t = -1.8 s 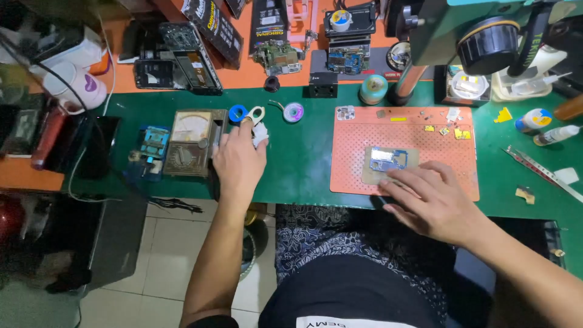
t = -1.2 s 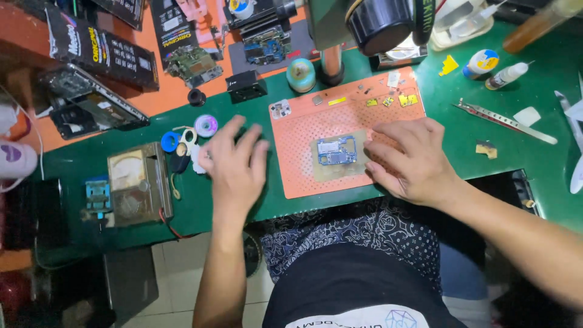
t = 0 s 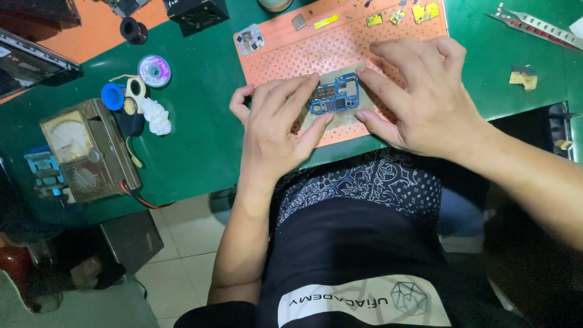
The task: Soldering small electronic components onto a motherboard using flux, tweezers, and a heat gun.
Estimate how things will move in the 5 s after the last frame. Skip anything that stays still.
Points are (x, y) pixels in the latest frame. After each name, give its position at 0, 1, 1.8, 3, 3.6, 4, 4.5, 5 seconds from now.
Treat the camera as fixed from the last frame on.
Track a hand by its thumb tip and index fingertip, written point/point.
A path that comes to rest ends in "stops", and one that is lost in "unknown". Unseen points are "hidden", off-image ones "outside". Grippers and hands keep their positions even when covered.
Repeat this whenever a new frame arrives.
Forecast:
small flux bottle with white nozzle: outside outside (363, 104) (352, 108) (353, 108) (378, 99) outside outside
left hand: (333, 111)/(317, 81) (339, 106)/(335, 25) (319, 117)/(330, 40) (327, 121)/(320, 34) (331, 125)/(324, 34) (319, 129)/(327, 33) (318, 129)/(330, 30) (321, 128)/(328, 28)
right hand: (355, 111)/(363, 71) outside (359, 116)/(357, 91) (354, 125)/(352, 95) (357, 126)/(356, 96) (377, 113)/(380, 88) outside outside

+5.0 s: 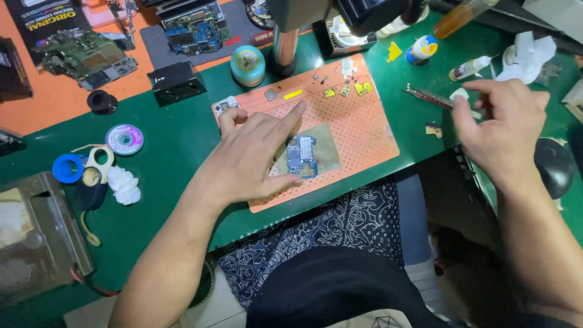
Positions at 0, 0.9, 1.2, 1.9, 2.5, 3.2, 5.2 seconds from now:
metal tweezers: (439, 101) (394, 108) (355, 101) (344, 100) (345, 101) (367, 154) (365, 155)
left hand: (299, 183)/(301, 105) (282, 99)/(279, 95) (288, 99)/(285, 94) (288, 98)/(284, 98) (288, 98)/(284, 98) (278, 100)/(278, 98) unknown
right hand: (461, 97)/(466, 88) (358, 111)/(352, 97) (325, 103)/(333, 88) (314, 101)/(314, 94) (315, 101)/(315, 95) (341, 159)/(337, 149) (337, 166)/(331, 160)

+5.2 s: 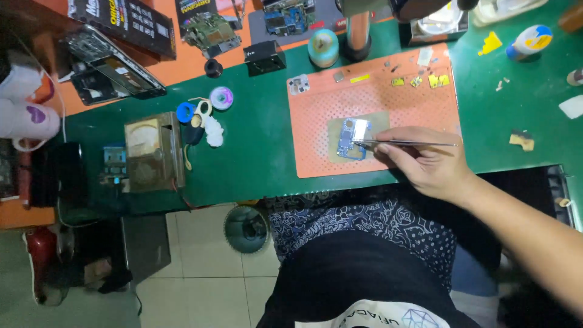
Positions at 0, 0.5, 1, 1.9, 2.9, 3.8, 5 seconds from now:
teal heat gun with black hose: hidden (167, 129) (222, 57) (231, 58) (236, 62) (240, 62) (242, 66)

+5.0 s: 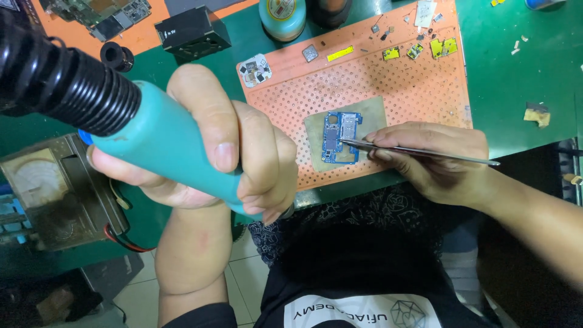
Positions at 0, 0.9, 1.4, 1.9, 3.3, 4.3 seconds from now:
teal heat gun with black hose: (164, 146) (170, 149) (240, 167) (255, 171) (272, 179) (268, 175)
left hand: (119, 171)/(221, 156) (127, 174)/(227, 157) (208, 224)/(260, 132) (237, 229)/(273, 137) (262, 233)/(284, 152) (259, 236)/(282, 145)

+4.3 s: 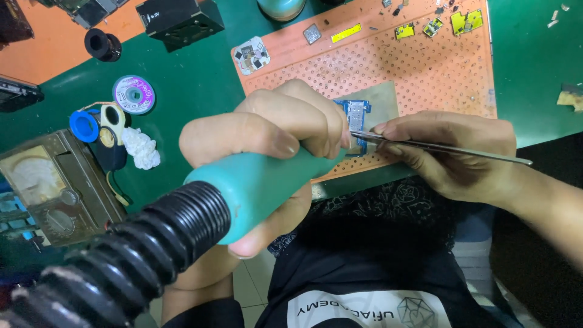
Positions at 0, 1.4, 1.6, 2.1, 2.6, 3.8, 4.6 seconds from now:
teal heat gun with black hose: (255, 187) (239, 190) (243, 190) (257, 192) (264, 188) (240, 193) (262, 188)
left hand: (244, 262)/(273, 148) (228, 261)/(261, 145) (238, 261)/(265, 147) (254, 262)/(278, 148) (255, 259)/(280, 148) (237, 265)/(260, 147) (256, 258)/(279, 146)

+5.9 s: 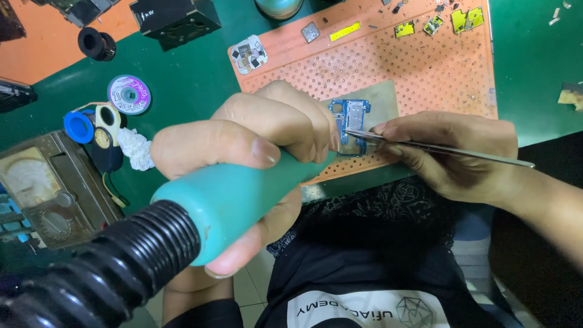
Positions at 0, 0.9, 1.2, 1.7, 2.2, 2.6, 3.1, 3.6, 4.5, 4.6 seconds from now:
left hand: (227, 272)/(261, 156) (222, 278)/(253, 156) (223, 276)/(254, 157) (228, 277)/(257, 157) (227, 275)/(256, 159) (227, 277)/(254, 159) (228, 277)/(258, 157) (227, 281)/(257, 162) (231, 283)/(255, 161) (230, 286)/(257, 164)

